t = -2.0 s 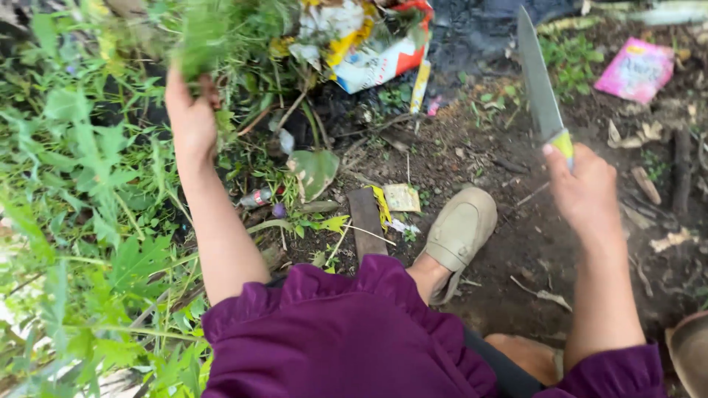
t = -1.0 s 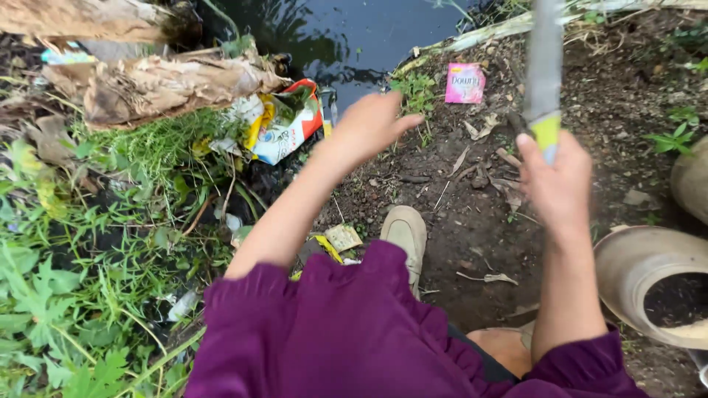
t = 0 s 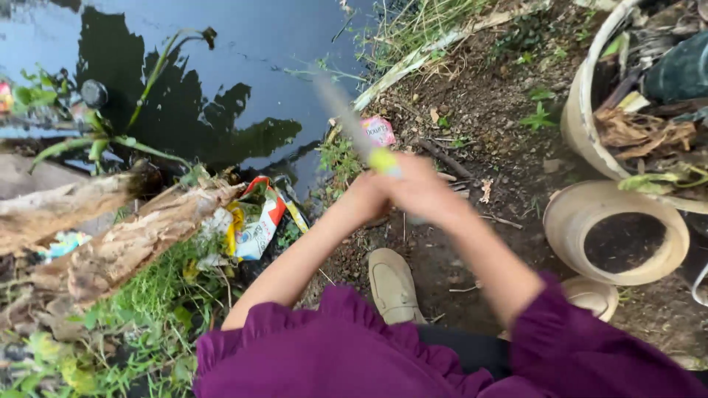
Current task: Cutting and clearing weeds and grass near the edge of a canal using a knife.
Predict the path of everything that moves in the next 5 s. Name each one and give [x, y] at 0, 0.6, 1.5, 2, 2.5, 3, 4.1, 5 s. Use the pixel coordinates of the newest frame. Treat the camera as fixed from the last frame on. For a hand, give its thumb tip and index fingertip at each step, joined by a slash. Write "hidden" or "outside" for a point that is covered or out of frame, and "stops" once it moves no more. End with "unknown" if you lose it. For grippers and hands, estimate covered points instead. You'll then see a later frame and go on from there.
knife with yellow-green and grey handle: [363, 138] [434, 100] [547, 100] [524, 102] [523, 101] [503, 87] [651, 44] [519, 84]
bunch of leafy weeds with small purple flowers: [404, 28] [404, 28] [404, 28] outside outside [409, 16] [441, 104] [307, 135]
left hand: [395, 193]/[389, 173] [306, 122]/[310, 96] outside outside outside [420, 99]/[405, 39] [434, 71]/[438, 65] [280, 121]/[275, 107]
right hand: [372, 184]/[371, 180] [435, 165]/[425, 165] [516, 158]/[520, 157] [511, 161]/[508, 163] [512, 152]/[507, 160] [504, 124]/[507, 134] [606, 105]/[599, 103] [506, 118]/[505, 139]

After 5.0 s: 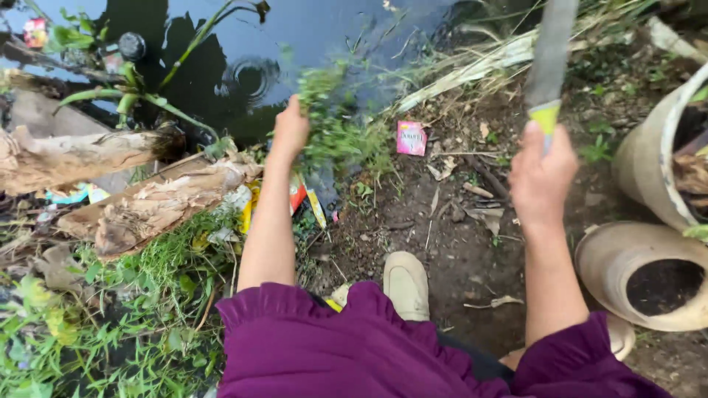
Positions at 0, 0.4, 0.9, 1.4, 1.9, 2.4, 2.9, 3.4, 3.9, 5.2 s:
knife with yellow-green and grey handle: [548, 88] [563, 78] [496, 109] [585, 101] [543, 139] [539, 149] [539, 141] [651, 50] [624, 48] [507, 106]
bunch of leafy weeds with small purple flowers: [332, 119] [289, 117] [323, 126] [431, 195] [573, 119] [573, 119] [573, 119] [573, 119] [573, 119] [419, 174]
tuft of long grass blades: outside outside outside outside outside outside outside [604, 5] [590, 19] hidden
left hand: [305, 104]/[302, 91] [263, 96]/[257, 89] [291, 110]/[293, 114] [420, 213]/[416, 189] outside outside [583, 14]/[582, 15] [553, 36]/[551, 39] [530, 57]/[525, 61] [374, 182]/[379, 160]
right hand: [530, 120]/[527, 142] [544, 119]/[536, 140] [492, 136]/[501, 149] [578, 151]/[589, 169] [551, 181]/[568, 197] [545, 185]/[555, 202] [543, 177]/[544, 199] [604, 102]/[604, 105] [607, 68]/[624, 70] [492, 147]/[498, 162]

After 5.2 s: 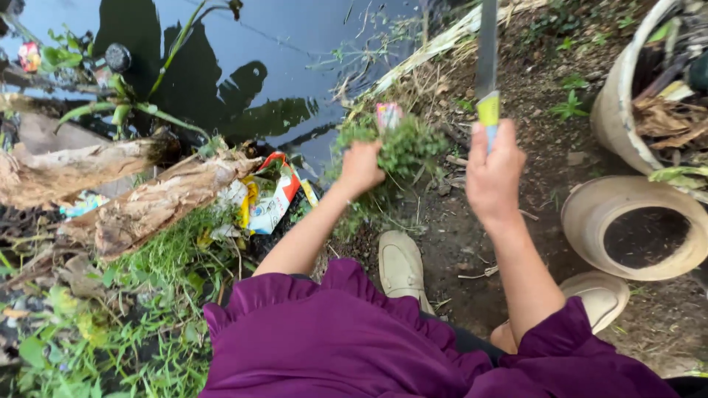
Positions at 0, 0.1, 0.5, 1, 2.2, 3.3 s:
knife with yellow-green and grey handle: [488, 80] [503, 78] [536, 74] [447, 99] [697, 334] hidden
bunch of leafy weeds with small purple flowers: [393, 160] [381, 138] [204, 100] [260, 110] outside hidden
left hand: [373, 174]/[377, 152] [366, 157]/[363, 135] [233, 109]/[212, 90] [274, 118]/[267, 101] [643, 152]/[602, 143] outside
right hand: [478, 124]/[487, 138] [492, 119]/[498, 135] [518, 108]/[520, 132] [453, 139]/[467, 148] outside outside

